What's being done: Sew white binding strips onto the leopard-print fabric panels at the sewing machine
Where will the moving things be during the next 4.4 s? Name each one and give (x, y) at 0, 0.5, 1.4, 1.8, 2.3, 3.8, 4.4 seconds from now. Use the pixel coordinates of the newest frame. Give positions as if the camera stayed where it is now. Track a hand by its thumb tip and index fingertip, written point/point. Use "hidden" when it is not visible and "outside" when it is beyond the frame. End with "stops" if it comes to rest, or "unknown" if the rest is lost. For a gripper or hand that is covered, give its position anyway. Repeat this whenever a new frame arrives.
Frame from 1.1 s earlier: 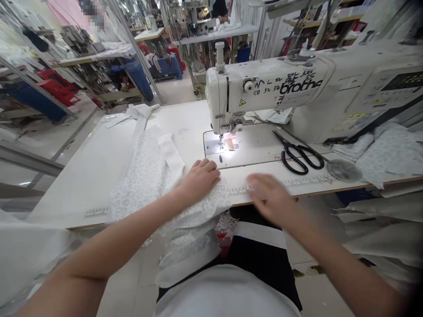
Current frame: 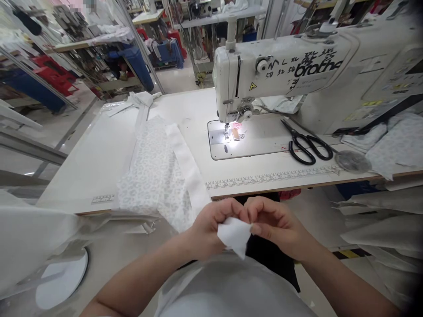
leopard-print panel with white binding: (162, 180) (171, 187) (172, 187) (181, 198) (209, 266) (196, 248) (196, 248)
leopard-print panel with label: hidden hidden hidden hidden hidden (194, 185) (195, 170)
left hand: (250, 237)/(244, 228) (243, 236)/(241, 226) (233, 222)/(229, 221) (227, 230)/(234, 227) (148, 304)/(143, 299) (219, 172)/(224, 155) (230, 210)/(236, 207)
right hand: (251, 226)/(254, 226) (252, 225)/(244, 216) (243, 205)/(248, 222) (243, 237)/(232, 231) (252, 238)/(254, 245) (229, 236)/(228, 238) (249, 217)/(253, 221)

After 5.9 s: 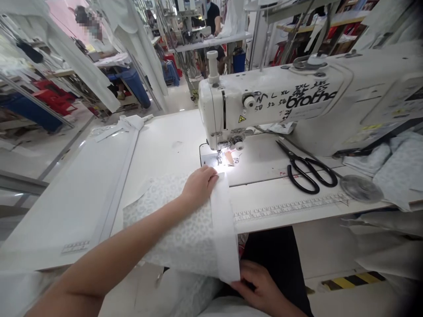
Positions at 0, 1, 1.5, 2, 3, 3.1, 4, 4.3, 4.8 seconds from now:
leopard-print panel with label: (178, 231) (182, 220) (183, 219) (180, 217) (177, 212) (177, 213) (181, 203) (179, 204) (179, 207)
white binding strip: (225, 227) (224, 219) (223, 219) (223, 220) (223, 212) (223, 212) (226, 212) (227, 213) (228, 217)
left hand: (217, 174)/(217, 179) (213, 170)/(214, 174) (214, 170)/(214, 170) (222, 187)/(222, 176) (221, 180)/(222, 166) (221, 181)/(221, 168) (217, 204)/(217, 186) (217, 202)/(216, 184) (219, 205)/(223, 194)
right hand: (233, 280)/(236, 290) (232, 265)/(232, 275) (230, 266)/(229, 274) (229, 266)/(231, 277) (228, 253)/(223, 258) (229, 254)/(225, 260) (243, 282)/(245, 291) (244, 282)/(247, 293) (252, 299)/(239, 294)

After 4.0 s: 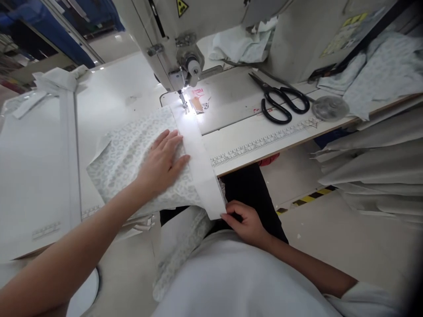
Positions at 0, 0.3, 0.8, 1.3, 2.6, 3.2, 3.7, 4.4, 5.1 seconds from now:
leopard-print panel with label: (142, 163) (140, 163) (140, 166) (131, 164) (139, 139) (130, 143) stops
white binding strip: (200, 163) (201, 164) (202, 166) (196, 168) (188, 144) (184, 154) (191, 156) (193, 154) (193, 151)
left hand: (187, 156)/(184, 139) (187, 154)/(183, 137) (189, 157)/(194, 146) (191, 162)/(189, 139) (164, 130)/(160, 114) (159, 188)/(155, 159) (200, 219)/(212, 213) (210, 221)/(220, 216) (213, 216)/(215, 210)
right hand: (224, 214)/(226, 220) (225, 215)/(228, 221) (230, 223)/(219, 223) (217, 213)/(210, 219) (209, 160)/(194, 159) (195, 204)/(196, 206) (214, 215)/(218, 221) (220, 218)/(221, 226) (225, 213)/(216, 216)

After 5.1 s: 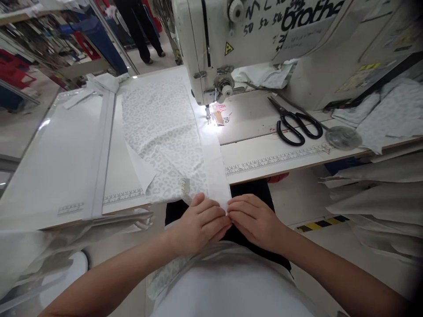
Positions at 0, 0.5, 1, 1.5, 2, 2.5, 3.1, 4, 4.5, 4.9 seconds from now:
leopard-print panel with label: (165, 141) (162, 144) (161, 143) (162, 134) (161, 126) (161, 114) (161, 112) (161, 105) (159, 105) (118, 131)
white binding strip: (213, 157) (209, 160) (210, 158) (206, 138) (203, 122) (196, 110) (192, 103) (190, 94) (189, 94) (137, 153)
left hand: (224, 220)/(226, 214) (173, 170)/(170, 147) (208, 177)/(213, 161) (206, 163)/(212, 151) (207, 155)/(211, 142) (204, 137)/(206, 122) (201, 132)/(211, 129) (199, 124)/(207, 121) (201, 120)/(206, 119) (91, 166)/(82, 172)
right hand: (235, 219)/(227, 219) (227, 216)/(221, 222) (231, 207)/(221, 214) (222, 173)/(216, 182) (215, 146)/(213, 155) (210, 127)/(210, 135) (213, 131)/(209, 132) (217, 130)/(213, 125) (211, 140)/(205, 140) (175, 137)/(168, 121)

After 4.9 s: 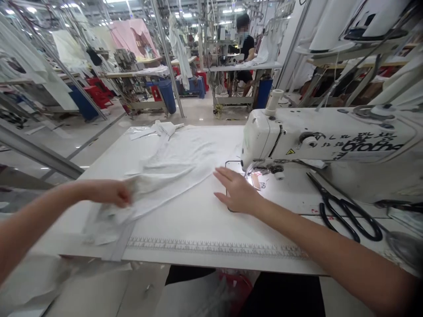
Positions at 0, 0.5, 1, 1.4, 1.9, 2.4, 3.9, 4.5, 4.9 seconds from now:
black scissors: (340, 210) (340, 210) (340, 210) (340, 210) (340, 210) (340, 210) (338, 207) (299, 245) (266, 282)
leopard-print panel with label: (169, 172) (141, 180) (167, 168) (170, 168) (170, 168) (172, 166) (161, 164) (162, 179) (154, 202)
white binding strip: (175, 194) (119, 212) (148, 194) (153, 193) (153, 191) (156, 190) (132, 196) (131, 204) (120, 230)
left hand: (138, 200)/(128, 203) (220, 186)/(219, 173) (241, 176)/(238, 175) (241, 187)/(242, 178) (240, 186)/(242, 179) (243, 186)/(249, 185) (244, 173)/(245, 169) (235, 194)/(233, 190) (238, 246)/(239, 249)
right hand: (217, 193)/(213, 175) (218, 239)/(220, 208) (250, 215)/(247, 195) (252, 214)/(249, 194) (251, 213)/(249, 191) (250, 212)/(249, 189) (345, 224)/(348, 212) (289, 256)/(301, 245) (256, 284)/(270, 275)

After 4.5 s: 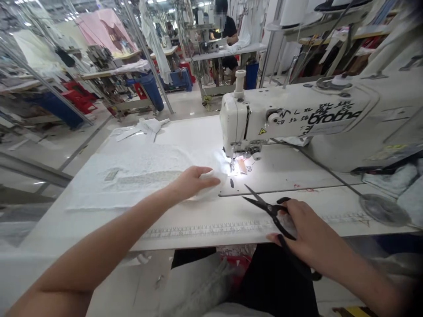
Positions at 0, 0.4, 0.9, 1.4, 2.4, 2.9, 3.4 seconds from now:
black scissors: (276, 217) (243, 250) (269, 272) (252, 266) (297, 231) (336, 206) (336, 206)
leopard-print panel with label: (145, 174) (136, 195) (148, 217) (145, 210) (142, 212) (137, 210) (137, 225)
white binding strip: (116, 202) (104, 225) (98, 246) (100, 241) (90, 246) (99, 244) (99, 258)
left hand: (219, 180)/(218, 177) (219, 224)/(222, 227) (227, 253)/(229, 244) (232, 239)/(229, 240) (221, 239)/(226, 228) (211, 228)/(215, 210) (231, 262)/(232, 258)
right hand: (271, 228)/(282, 218) (241, 256)/(253, 246) (242, 257)/(247, 245) (239, 242)/(241, 241) (286, 230)/(305, 229) (232, 236)/(231, 226) (239, 258)/(240, 256)

